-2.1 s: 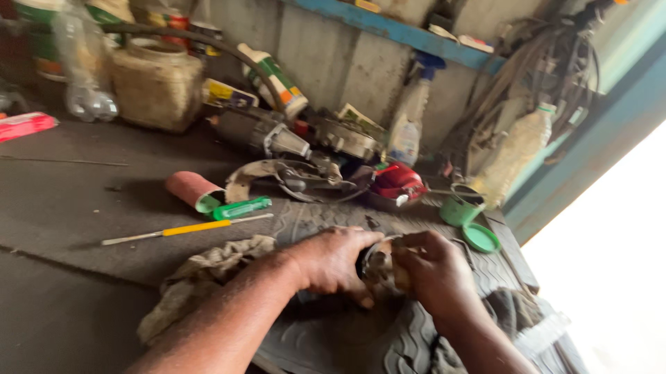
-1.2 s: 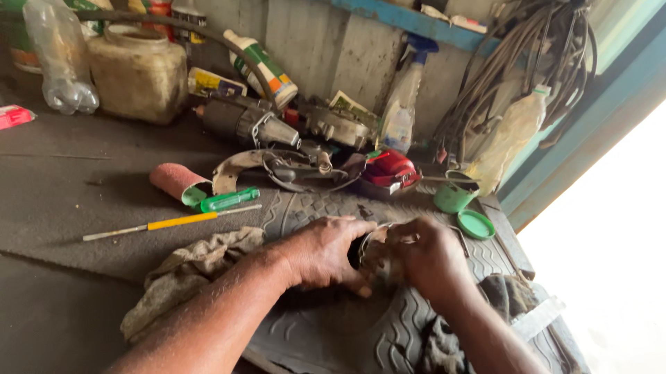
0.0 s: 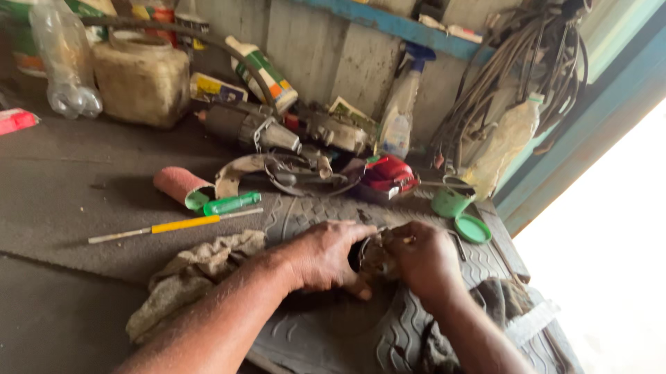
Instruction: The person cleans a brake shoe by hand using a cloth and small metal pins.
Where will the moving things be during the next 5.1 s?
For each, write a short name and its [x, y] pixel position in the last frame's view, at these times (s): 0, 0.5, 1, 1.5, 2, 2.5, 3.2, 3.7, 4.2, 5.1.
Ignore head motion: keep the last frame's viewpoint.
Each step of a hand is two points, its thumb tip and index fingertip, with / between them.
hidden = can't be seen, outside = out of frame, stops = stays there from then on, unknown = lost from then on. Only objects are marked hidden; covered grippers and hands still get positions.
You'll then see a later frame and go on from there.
curved metal brake shoe with lever: [379, 243] [402, 243] [390, 236] [380, 241] [382, 243] [384, 244] [384, 244] [393, 244] [390, 240] [406, 243]
small tan piece of sandpaper: [383, 262] [467, 245] hidden hidden hidden hidden hidden hidden hidden hidden
left hand: [365, 299]/[376, 231] [366, 301]/[371, 229] [367, 299]/[386, 234] [366, 299]/[380, 235] [366, 303]/[378, 236] [368, 300]/[374, 232] [376, 297]/[376, 233] [375, 290]/[382, 237] [374, 289]/[382, 244] [377, 291]/[380, 232]
right hand: [387, 239]/[389, 238] [471, 232]/[471, 221] [397, 271]/[384, 254] [398, 267]/[382, 256] [406, 276]/[379, 268] [413, 256]/[402, 247] [400, 256]/[396, 246] [418, 252]/[407, 235] [410, 265]/[397, 253] [476, 220]/[469, 214]

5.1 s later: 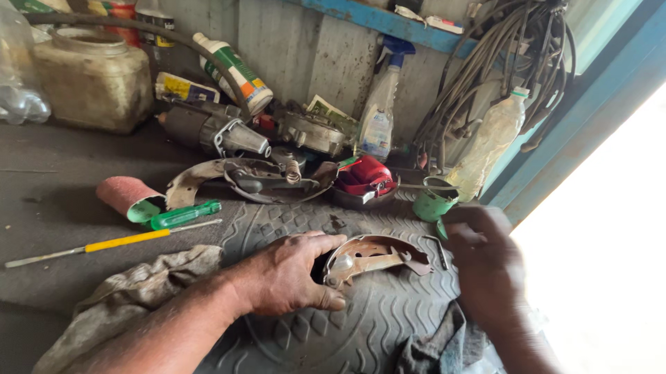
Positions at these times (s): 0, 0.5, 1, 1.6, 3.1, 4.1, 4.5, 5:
curved metal brake shoe with lever: [375, 252] [370, 252] [373, 254] [374, 251] [386, 236] [364, 251] [345, 251] [376, 254]
dark grey cloth: [450, 345] [450, 345] [450, 345] [450, 345] [450, 345] [389, 295] [368, 269] [442, 287]
small tan piece of sandpaper: hidden [414, 247] [407, 263] hidden [379, 287] [256, 307] stops
left hand: [341, 308]/[347, 240] [347, 307]/[355, 222] [345, 311]/[359, 259] [349, 299]/[365, 257] [381, 255]/[379, 243] [333, 307]/[339, 256] [329, 312]/[342, 260] [322, 311]/[343, 258]
right hand: [450, 224]/[443, 218] [412, 249]/[416, 241] [408, 257]/[415, 259] [417, 256]/[412, 249] [391, 268]/[383, 253] [397, 272]/[393, 242] [366, 281]/[354, 260] [466, 260]/[459, 256]

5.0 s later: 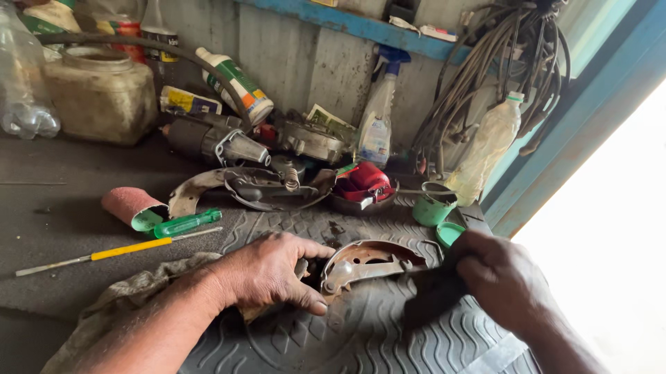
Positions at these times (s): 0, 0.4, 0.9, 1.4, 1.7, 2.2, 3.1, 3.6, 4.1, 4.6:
curved metal brake shoe with lever: [371, 260] [338, 274] [356, 259] [376, 248] [362, 257] [368, 256] [364, 253] [337, 183] [355, 218] [375, 272]
dark grey cloth: [437, 291] [358, 261] [356, 296] [338, 279] [304, 313] [373, 372] [429, 306] [244, 324] [449, 310] [442, 323]
small tan piece of sandpaper: [253, 312] [255, 314] [250, 313] [258, 300] [255, 301] [255, 298] [274, 306] [255, 270] [258, 284] [265, 317]
left hand: [319, 317]/[341, 265] [324, 318]/[335, 274] [318, 316]/[341, 266] [313, 288]/[332, 252] [310, 282]/[325, 249] [311, 287]/[321, 247] [332, 279]/[308, 257] [303, 213]/[286, 228] [319, 238]/[296, 244] [338, 304]/[332, 272]
right hand: [461, 264]/[455, 260] [355, 287]/[360, 266] [384, 291]/[370, 280] [354, 307]/[353, 290] [321, 330]/[316, 312] [391, 358]/[385, 342] [454, 309]/[452, 308] [269, 364]/[273, 287] [486, 304]/[484, 295] [472, 317]/[467, 306]

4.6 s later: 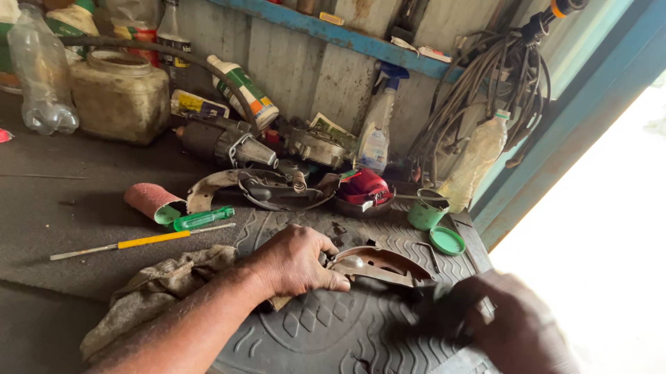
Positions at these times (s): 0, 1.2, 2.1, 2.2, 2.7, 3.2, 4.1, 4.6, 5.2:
curved metal brake shoe with lever: [379, 265] [356, 259] [357, 280] [359, 279] [375, 263] [375, 257] [378, 267] [410, 267] [410, 267]
dark grey cloth: [437, 312] [370, 278] [346, 246] [346, 245] [414, 301] [347, 280] [403, 315] [493, 326] [493, 326]
small tan piece of sandpaper: [279, 302] [289, 312] [280, 302] [283, 303] [292, 305] [292, 305] [288, 301] [344, 296] [435, 263]
left hand: [347, 292]/[339, 264] [347, 292]/[336, 270] [339, 262]/[333, 265] [341, 260]/[334, 264] [341, 254]/[333, 264] [342, 259]/[331, 265] [344, 256]/[330, 260] [368, 215]/[356, 248] [422, 312]/[413, 273]
right hand: [462, 308]/[458, 298] [378, 281]/[373, 263] [378, 272]/[352, 259] [379, 273]/[353, 262] [436, 307]/[413, 283] [360, 303]/[348, 284] [425, 325]/[414, 311] [340, 311]/[341, 263] [441, 287]/[438, 252]

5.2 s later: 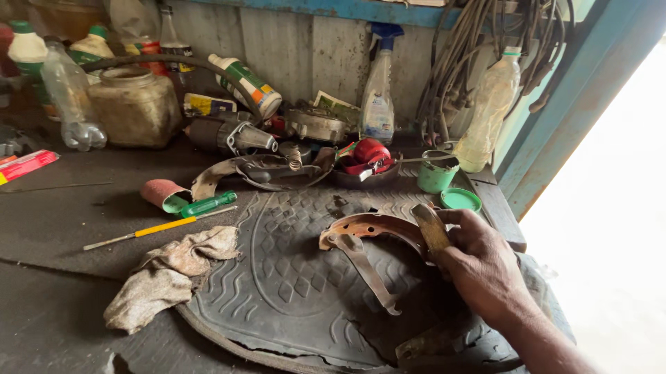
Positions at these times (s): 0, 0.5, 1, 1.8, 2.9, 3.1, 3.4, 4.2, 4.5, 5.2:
curved metal brake shoe with lever: [373, 229] [373, 229] [373, 229] [373, 229] [375, 211] [377, 206] [374, 206] stops
small tan piece of sandpaper: [431, 229] [422, 231] [412, 248] [400, 257] [374, 237] [368, 250] [364, 257] [351, 270] stops
left hand: [370, 274]/[377, 239] [380, 328]/[378, 270] [366, 346]/[363, 274] [368, 302]/[365, 231] [348, 208]/[330, 183] [354, 216]/[334, 197] [357, 219]/[334, 197] [353, 224]/[333, 204] stops
right hand: [438, 252]/[435, 217] [433, 241]/[429, 235] [425, 256]/[417, 236] [407, 261]/[401, 241] [387, 244]/[382, 233] [387, 265]/[370, 246] [387, 275]/[367, 260] [368, 283]/[346, 266] [371, 273]/[349, 260] [367, 272]/[348, 258]

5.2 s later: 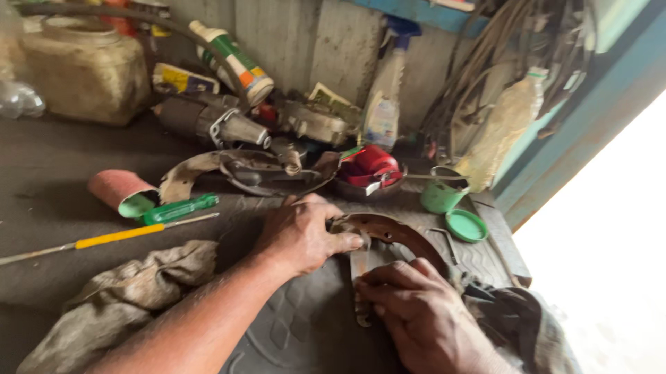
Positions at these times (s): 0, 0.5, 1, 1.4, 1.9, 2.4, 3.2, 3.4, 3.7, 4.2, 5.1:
curved metal brake shoe with lever: [385, 230] [383, 227] [383, 229] [384, 230] [383, 228] [374, 227] [375, 225] [370, 225] [371, 225] [381, 226] [384, 231]
small tan piece of sandpaper: [361, 299] [358, 267] [361, 298] [363, 286] [360, 260] [359, 261] [356, 258] [355, 258] [354, 259] [363, 272] [361, 302]
left hand: [358, 243]/[336, 214] [358, 243]/[336, 217] [355, 244]/[336, 222] [344, 228]/[334, 217] [340, 223]/[337, 221] stops
right hand: [380, 310]/[357, 290] [380, 282]/[360, 263] [378, 312]/[358, 293] [382, 300]/[356, 283] [379, 285]/[355, 267] [376, 270]/[356, 255] [375, 271]/[353, 254] [372, 268]/[352, 253] [369, 274]/[349, 256] [381, 284]/[364, 274] [381, 312]/[358, 303]

